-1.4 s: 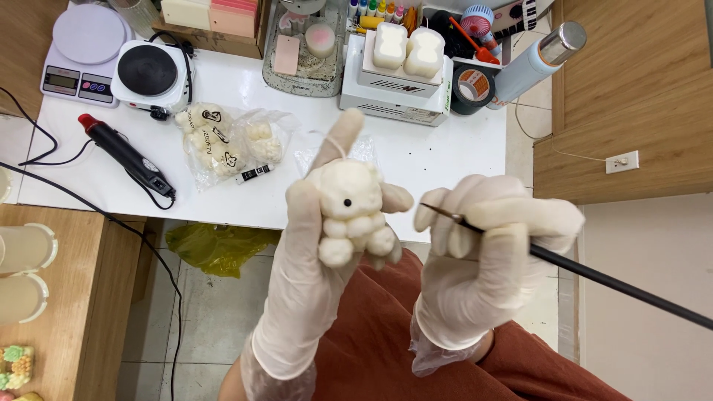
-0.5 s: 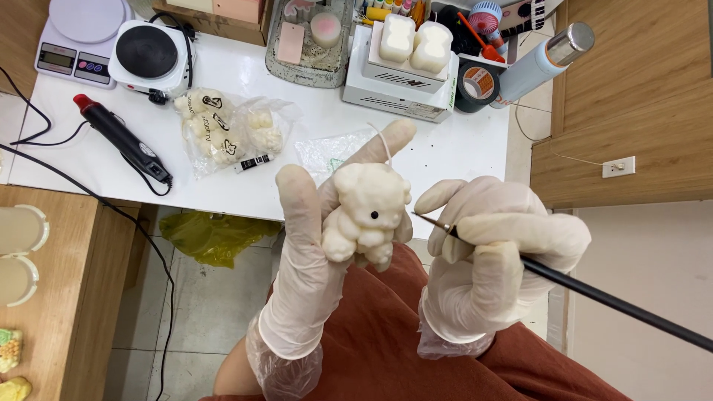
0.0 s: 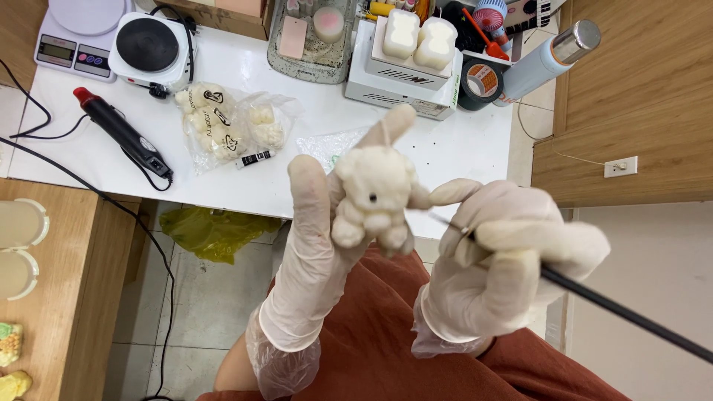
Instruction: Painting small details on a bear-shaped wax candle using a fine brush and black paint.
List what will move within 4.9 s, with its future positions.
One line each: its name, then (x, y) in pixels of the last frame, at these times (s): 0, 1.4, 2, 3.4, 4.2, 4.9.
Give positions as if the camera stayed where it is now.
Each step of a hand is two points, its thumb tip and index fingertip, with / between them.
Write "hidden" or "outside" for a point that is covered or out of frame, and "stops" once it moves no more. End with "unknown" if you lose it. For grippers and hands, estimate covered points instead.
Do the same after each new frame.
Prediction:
white bear-shaped wax candle: (373, 198) (388, 195) (396, 199) (394, 200) stops
fine black paintbrush: (574, 287) (592, 245) (589, 240) (576, 252) (582, 254) (588, 271)
left hand: (291, 165)/(397, 113) (424, 245)/(380, 120) (427, 250)/(401, 138) (426, 250)/(398, 136) (426, 250)/(400, 130) (430, 259)/(400, 136)
right hand: (521, 240)/(515, 230) (518, 197)/(507, 202) (511, 205)/(499, 200) (499, 209)/(496, 208) (495, 217)/(488, 213) (470, 228)/(483, 218)

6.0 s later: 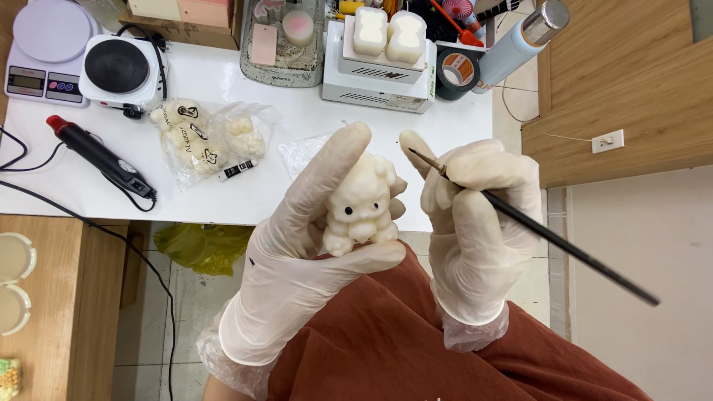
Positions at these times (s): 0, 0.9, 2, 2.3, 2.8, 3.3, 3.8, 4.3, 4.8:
white bear-shaped wax candle: (360, 206) (357, 203) (360, 201) (358, 199) (362, 199) (362, 200) (358, 199) (347, 197) (347, 203)
fine black paintbrush: (535, 227) (537, 250) (545, 253) (554, 250) (564, 246) (562, 240) (560, 235) (525, 257) (534, 248)
left hand: (397, 258)/(355, 131) (399, 249)/(352, 138) (403, 248)/(358, 134) (398, 241)/(351, 131) (403, 243)/(347, 115) (407, 244)/(347, 115) (401, 243)/(338, 123) (395, 238)/(321, 130) (398, 248)/(322, 127)
right hand: (468, 195)/(462, 186) (462, 235)/(424, 223) (455, 228)/(440, 211) (450, 226)/(427, 212) (454, 215)/(433, 212) (464, 217)/(441, 211) (471, 211)/(449, 204) (427, 225)/(413, 211) (457, 217)/(435, 206)

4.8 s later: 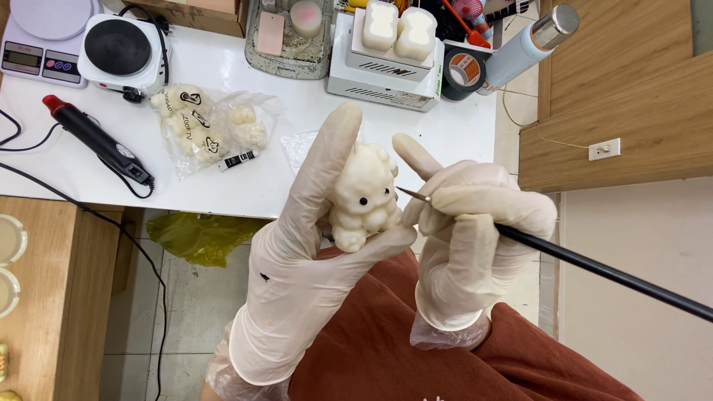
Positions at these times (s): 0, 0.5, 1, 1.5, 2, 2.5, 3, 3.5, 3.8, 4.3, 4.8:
white bear-shaped wax candle: (362, 198) (365, 200) (365, 199) (367, 201) (367, 201) (372, 201) stops
fine black paintbrush: (557, 252) (558, 257) (559, 259) (563, 224) (562, 227) stops
left hand: (411, 246)/(342, 119) (418, 250)/(342, 120) (421, 248)/(344, 114) (416, 250)/(347, 120) (415, 250)/(349, 124) (421, 254)/(354, 122) (424, 253)/(353, 117) (423, 254)/(356, 121) (425, 255)/(357, 121) (427, 258)/(364, 120) (429, 258)/(363, 119)
right hand: (478, 218)/(453, 206) (476, 226)/(448, 209) (467, 230)/(430, 218) (493, 210)/(470, 200) (488, 212)/(473, 190) (499, 212)/(472, 199) (497, 220)/(470, 205) (491, 208)/(469, 202) stops

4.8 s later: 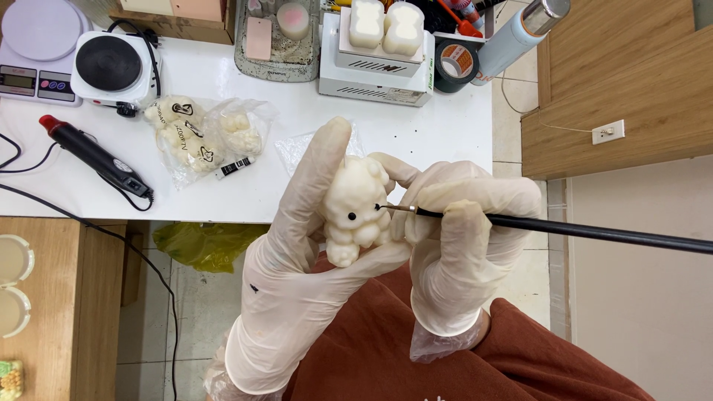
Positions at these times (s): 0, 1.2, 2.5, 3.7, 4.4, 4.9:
white bear-shaped wax candle: (354, 211) (356, 212) (361, 212) (366, 215) (372, 216) (375, 216)
fine black paintbrush: (548, 227) (550, 229) (574, 241) (584, 248) stops
left hand: (414, 261)/(334, 126) (414, 263)/(336, 129) (409, 265)/(337, 126) (416, 270)/(343, 135) (421, 275)/(351, 134) (426, 271)/(348, 135)
right hand: (467, 211)/(454, 204) (469, 217)/(456, 208) (483, 226)/(455, 215) (485, 235)/(459, 227) (495, 231)/(465, 220) (498, 231)/(457, 221)

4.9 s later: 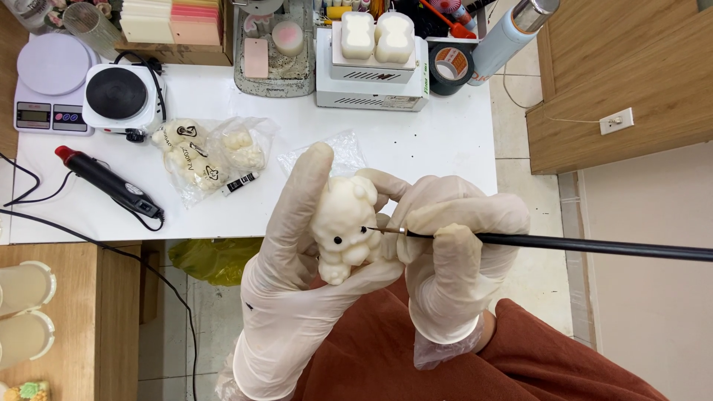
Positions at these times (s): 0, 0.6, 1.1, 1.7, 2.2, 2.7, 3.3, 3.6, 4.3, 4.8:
white bear-shaped wax candle: (344, 228) (345, 228) (345, 229) (344, 229) (317, 210) (308, 199) (300, 202) (304, 200) (301, 201) (311, 193)
fine black paintbrush: (543, 242) (542, 244) (542, 245) (540, 244) (530, 249) (431, 274) (427, 272) (422, 275) (419, 267) (436, 253)
left hand: (401, 278)/(310, 154) (401, 276)/(313, 165) (399, 279)/(315, 164) (399, 280)/(313, 167) (368, 242)/(290, 143) (316, 219)/(266, 151) (306, 219)/(253, 157) (316, 221)/(260, 152) (310, 220)/(257, 156) (325, 215)/(271, 143)
right hand: (457, 236)/(426, 228) (453, 238)/(420, 231) (456, 239)/(427, 230) (451, 238)/(422, 232) (501, 234)/(467, 228) (337, 266)/(342, 254) (331, 265)/(332, 258) (328, 270)/(332, 262) (332, 266)/(335, 258) (365, 250)/(357, 249)

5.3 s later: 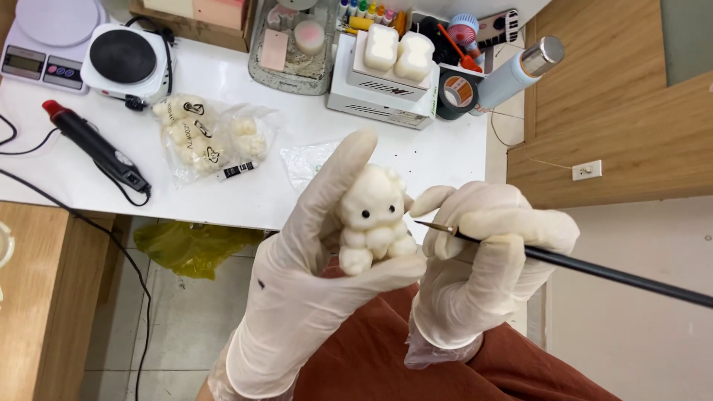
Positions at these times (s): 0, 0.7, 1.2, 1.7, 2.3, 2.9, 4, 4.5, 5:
white bear-shaped wax candle: (373, 219) (382, 228) (391, 224) (393, 204) (329, 148) (347, 162) (341, 168) stops
fine black paintbrush: (566, 262) (583, 292) (586, 278) (589, 255) (507, 155) (527, 189) (521, 191) stops
left hand: (417, 274)/(360, 140) (372, 256)/(355, 164) (413, 275)/(378, 171) (423, 233)/(372, 142) (376, 187)/(289, 81) (385, 204)/(309, 100) (382, 208)/(306, 106) stops
right hand: (507, 226)/(485, 227) (516, 265)/(495, 234) (509, 244)/(492, 220) (500, 208)/(478, 202) (413, 126)/(401, 124) (432, 149)/(425, 150) (417, 154)/(412, 155) stops

